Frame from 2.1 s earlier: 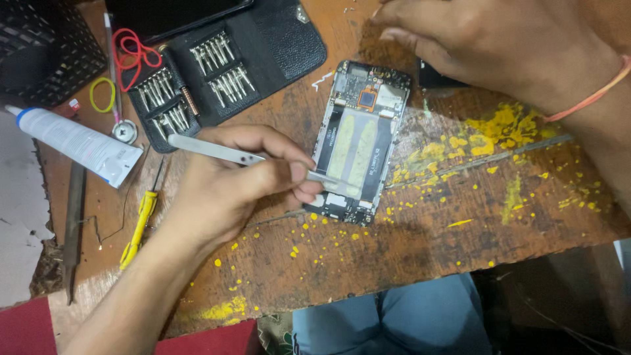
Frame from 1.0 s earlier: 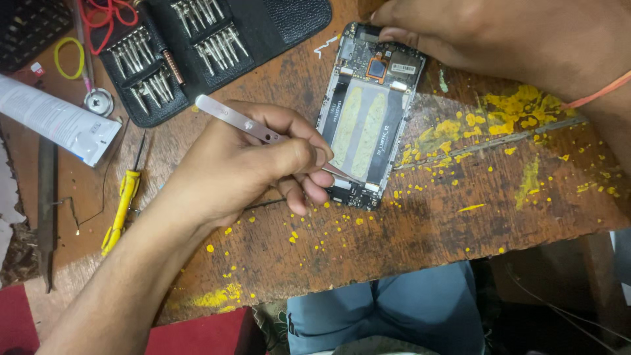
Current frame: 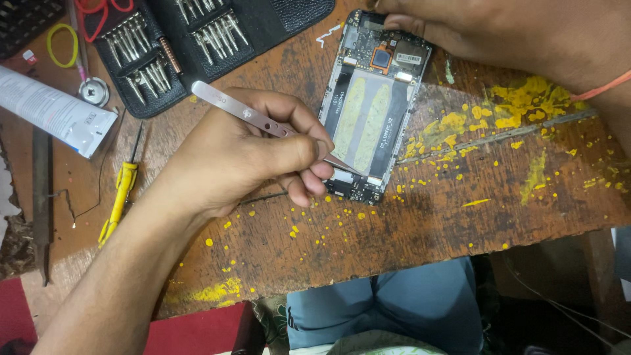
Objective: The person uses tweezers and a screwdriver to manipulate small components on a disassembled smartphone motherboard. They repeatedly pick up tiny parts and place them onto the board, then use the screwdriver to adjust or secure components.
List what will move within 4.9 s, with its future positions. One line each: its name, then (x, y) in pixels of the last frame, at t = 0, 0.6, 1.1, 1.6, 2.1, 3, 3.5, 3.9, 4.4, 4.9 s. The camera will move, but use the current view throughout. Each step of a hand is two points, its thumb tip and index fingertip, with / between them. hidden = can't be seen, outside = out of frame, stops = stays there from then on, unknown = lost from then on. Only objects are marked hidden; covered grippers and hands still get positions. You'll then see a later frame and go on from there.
metal tweezers: (276, 129) (206, 153) (73, 87) (201, 172) stops
yellow screwdriver: (123, 187) (123, 187) (102, 186) (81, 184) (174, 289) (316, 92) (320, 94) (317, 91) (304, 111) (316, 131)
disassembled smartphone: (373, 106) (364, 116) (348, 114) (349, 111) (363, 107) (362, 117) (363, 118) (363, 116) (362, 118) (368, 116)
left hand: (314, 147)/(322, 146) (279, 125)/(275, 116) (138, 53)/(113, 30) (119, 199)/(107, 153) (258, 226)/(277, 113) (330, 149)/(282, 2) (332, 146)/(286, 8) (331, 142)/(286, 1) (320, 131)/(300, 67) (343, 156)/(337, 82)
right hand: (390, 33)/(376, 12) (390, 58)/(373, 27) outside (414, 138)/(335, 53) (415, 143)/(336, 60) (411, 142)/(345, 65) (406, 147)/(344, 64) (409, 151)/(341, 66) (407, 147)/(334, 67) (412, 150)/(336, 71)

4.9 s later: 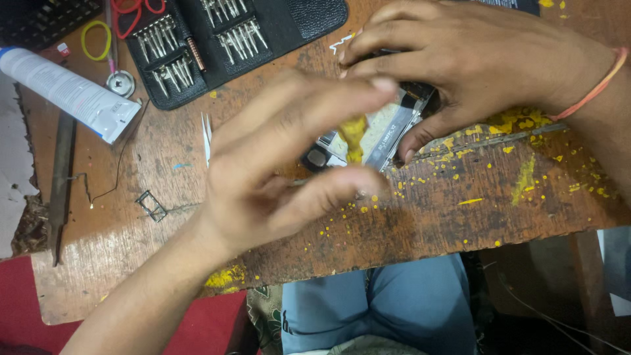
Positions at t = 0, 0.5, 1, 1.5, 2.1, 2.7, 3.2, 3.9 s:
yellow screwdriver: (353, 138) (387, 188) (373, 141) (363, 155) (352, 140) (340, 152) (356, 186) hidden
left hand: (368, 162)/(372, 95) (386, 203)/(394, 137) (365, 161)/(386, 118) (374, 181)/(381, 115) (380, 185)/(391, 126) (372, 180)/(365, 120) (380, 204)/(410, 162) (368, 199)/(438, 170)
right hand: (419, 159)/(353, 82) (420, 153)/(350, 76) (409, 157)/(350, 76) (412, 148)/(350, 75) (411, 159)/(358, 84) (428, 167)/(355, 89) (428, 164)/(353, 99) (430, 161)/(355, 94)

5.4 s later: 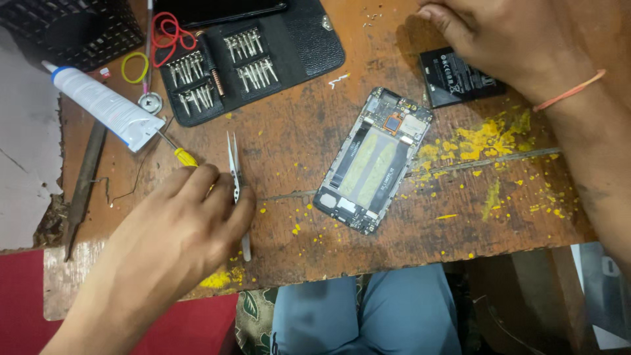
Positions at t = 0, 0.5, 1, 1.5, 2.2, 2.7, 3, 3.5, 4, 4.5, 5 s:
metal tweezers: (239, 195) (268, 152) (325, 30) (319, 18) (320, 15) (322, 14) (321, 16) (307, 8) (267, 117) (320, 179) (325, 181)
disassembled smartphone: (374, 161) (374, 161) (374, 161) (374, 161) (374, 161) (374, 161) (374, 161) (374, 161) (388, 173) (393, 191) (391, 193)
left hand: (213, 228)/(237, 185) (285, 133)/(278, 121) (342, 25)/(331, 14) (336, 14)/(331, 2) (339, 11)/(333, 2) (343, 11)/(336, 0) (341, 13)/(336, 5) (331, 1)/outside (273, 124)/(295, 123) (334, 188)/(348, 190) (342, 190)/(353, 194)
right hand: (436, 22)/(440, 11) (424, 23)/(427, 15) (426, 23)/(429, 18) (426, 29)/(427, 24) (423, 31)/(427, 24) (422, 34)/(425, 25) (422, 36)/(425, 26) (416, 41)/(420, 31) (437, 219)/(360, 135) (435, 231)/(365, 177) (434, 229)/(369, 184)

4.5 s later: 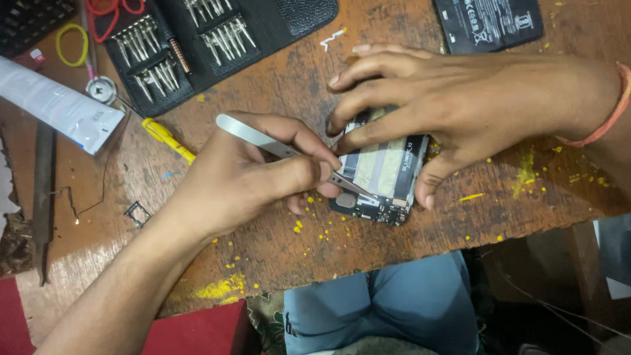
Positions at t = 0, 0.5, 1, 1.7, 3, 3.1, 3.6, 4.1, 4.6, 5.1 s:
metal tweezers: (294, 157) (300, 159) (300, 157) (267, 171) hidden hidden hidden hidden hidden hidden
yellow screwdriver: (165, 138) (165, 138) (165, 138) (165, 138) (322, 105) (339, 108) (344, 137) (342, 127) (353, 152) (346, 140)
left hand: (311, 168)/(329, 166) (322, 169)/(335, 170) (322, 172)/(335, 168) (316, 182)/(321, 160) (330, 148)/(300, 61) (348, 147)/(291, 23) (351, 164)/(327, 99) (343, 158)/(316, 96) (367, 181)/(345, 117) (373, 169)/(367, 99)
right hand: (432, 202)/(348, 148) (431, 199)/(354, 155) (430, 200)/(354, 154) (432, 206)/(349, 152) (411, 211)/(350, 127) (416, 213)/(363, 132) (413, 207)/(352, 116) (416, 204)/(366, 117) (413, 208)/(358, 125) (413, 204)/(372, 137)

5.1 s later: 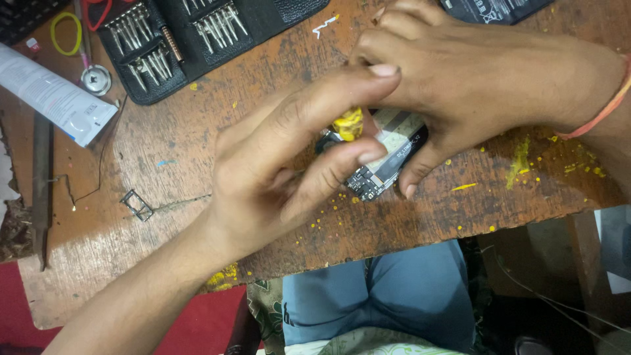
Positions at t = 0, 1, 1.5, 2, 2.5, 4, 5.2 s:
metal tweezers: hidden hidden hidden hidden hidden (234, 179) outside
yellow screwdriver: (349, 124) (387, 177) (382, 172) (377, 167) hidden (194, 89) (196, 98)
disassembled smartphone: (386, 138) (371, 161) (386, 165) (375, 169) (407, 134) (378, 129) (383, 135)
left hand: (377, 155)/(371, 80) (405, 191)/(429, 134) (386, 165)/(415, 121) (384, 190)/(405, 146) (347, 186)/(415, 168) (203, 171)/(246, 120) outside
right hand: (417, 191)/(375, 122) (410, 181)/(356, 115) (422, 188)/(392, 105) (411, 183)/(373, 88) (430, 173)/(367, 116) (424, 184)/(341, 96) (422, 192)/(352, 104)

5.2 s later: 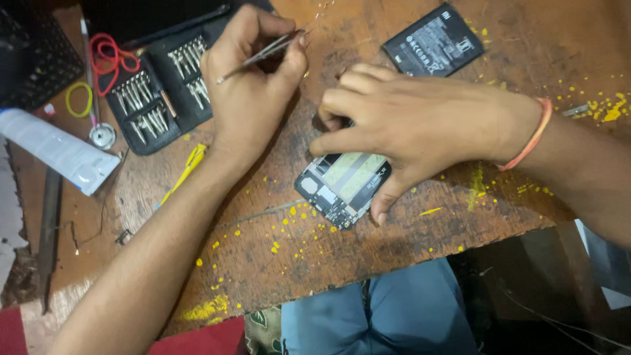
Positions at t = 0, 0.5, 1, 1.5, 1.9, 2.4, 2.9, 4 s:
metal tweezers: (264, 53) (265, 38) (267, 43) (263, 37) (264, 36) (271, 41) (307, 82) (272, 43)
left hand: (300, 35)/(288, 34) (298, 26)/(284, 19) (297, 32)/(288, 24) (301, 22)/(288, 21) (301, 23)/(295, 21) (300, 32)/(294, 21) (315, 61)/(312, 49) (307, 31)/(301, 23)

